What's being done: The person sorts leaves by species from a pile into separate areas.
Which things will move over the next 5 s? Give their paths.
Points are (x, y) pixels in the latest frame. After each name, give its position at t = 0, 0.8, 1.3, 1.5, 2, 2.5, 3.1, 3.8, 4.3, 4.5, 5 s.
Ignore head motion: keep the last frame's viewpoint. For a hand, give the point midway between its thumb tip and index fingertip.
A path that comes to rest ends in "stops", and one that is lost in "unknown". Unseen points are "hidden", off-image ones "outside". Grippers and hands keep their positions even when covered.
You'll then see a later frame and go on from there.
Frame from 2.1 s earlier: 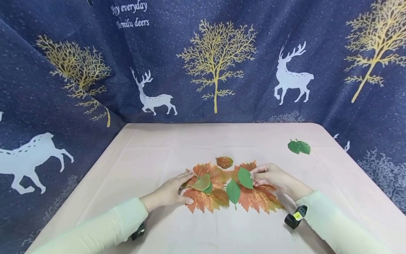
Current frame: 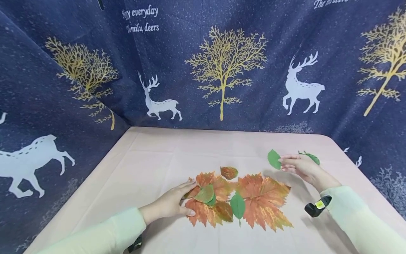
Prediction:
small green leaf: (274, 159) (280, 153) (289, 148) (294, 145) (294, 146) (294, 151) (294, 156) stops
right hand: (281, 160) (286, 154) (293, 152) (298, 149) (300, 148) unknown

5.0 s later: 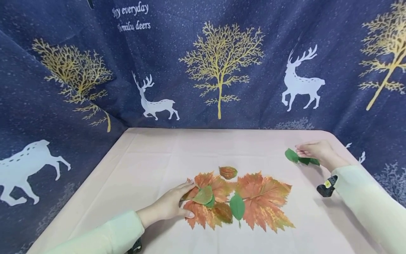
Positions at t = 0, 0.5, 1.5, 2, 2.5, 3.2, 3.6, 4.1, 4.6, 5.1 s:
small green leaf: (237, 207) (237, 207) (237, 207) (237, 207) (237, 207) (238, 209) (238, 205) (239, 198) (239, 193) (244, 187)
right hand: (296, 148) (284, 150) (260, 165) (246, 177) (239, 192) (237, 204) (239, 200) (239, 192) (240, 189) (244, 182)

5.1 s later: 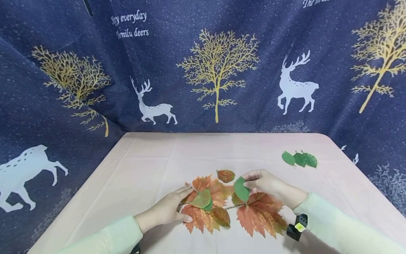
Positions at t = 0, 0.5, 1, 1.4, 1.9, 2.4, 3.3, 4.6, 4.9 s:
small green leaf: (242, 189) (246, 182) (252, 175) (263, 165) (269, 158) (274, 154) (277, 156) stops
right hand: (241, 184) (246, 177) (253, 168) (263, 159) (269, 153) (275, 149) (280, 151) (280, 137) (273, 140)

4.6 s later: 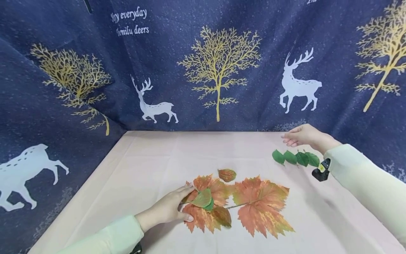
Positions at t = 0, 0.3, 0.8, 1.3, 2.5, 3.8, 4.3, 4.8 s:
small green leaf: (210, 205) (210, 205) (210, 205) (210, 205) (210, 205) (202, 209) (199, 210) (202, 207)
right hand: (282, 136) (275, 139) (260, 146) (243, 158) (214, 194) (205, 202) (202, 204) (207, 198)

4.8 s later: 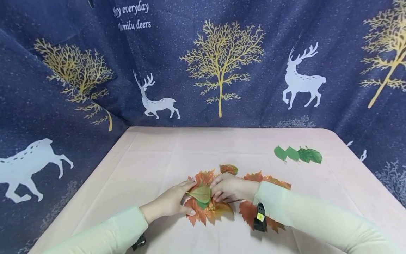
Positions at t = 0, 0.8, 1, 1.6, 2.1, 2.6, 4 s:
small green leaf: (204, 202) (208, 185) (209, 183) (227, 171) (245, 152) (259, 142) (270, 152)
right hand: (208, 194) (212, 183) (213, 180) (230, 167) (248, 148) (263, 140) (273, 149)

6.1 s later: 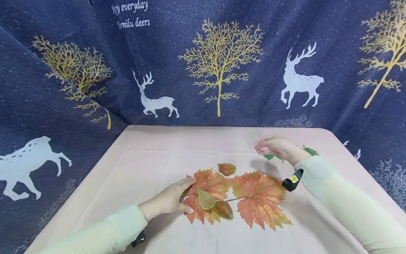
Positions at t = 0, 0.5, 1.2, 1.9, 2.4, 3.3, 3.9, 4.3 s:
small reddish-brown oval leaf: (227, 169) (227, 169) (226, 169) (232, 163) (248, 157) (256, 156) (259, 157) (263, 159)
right hand: (256, 144) (242, 150) (233, 166) (238, 162) (255, 156) (264, 156) (267, 157) (269, 159)

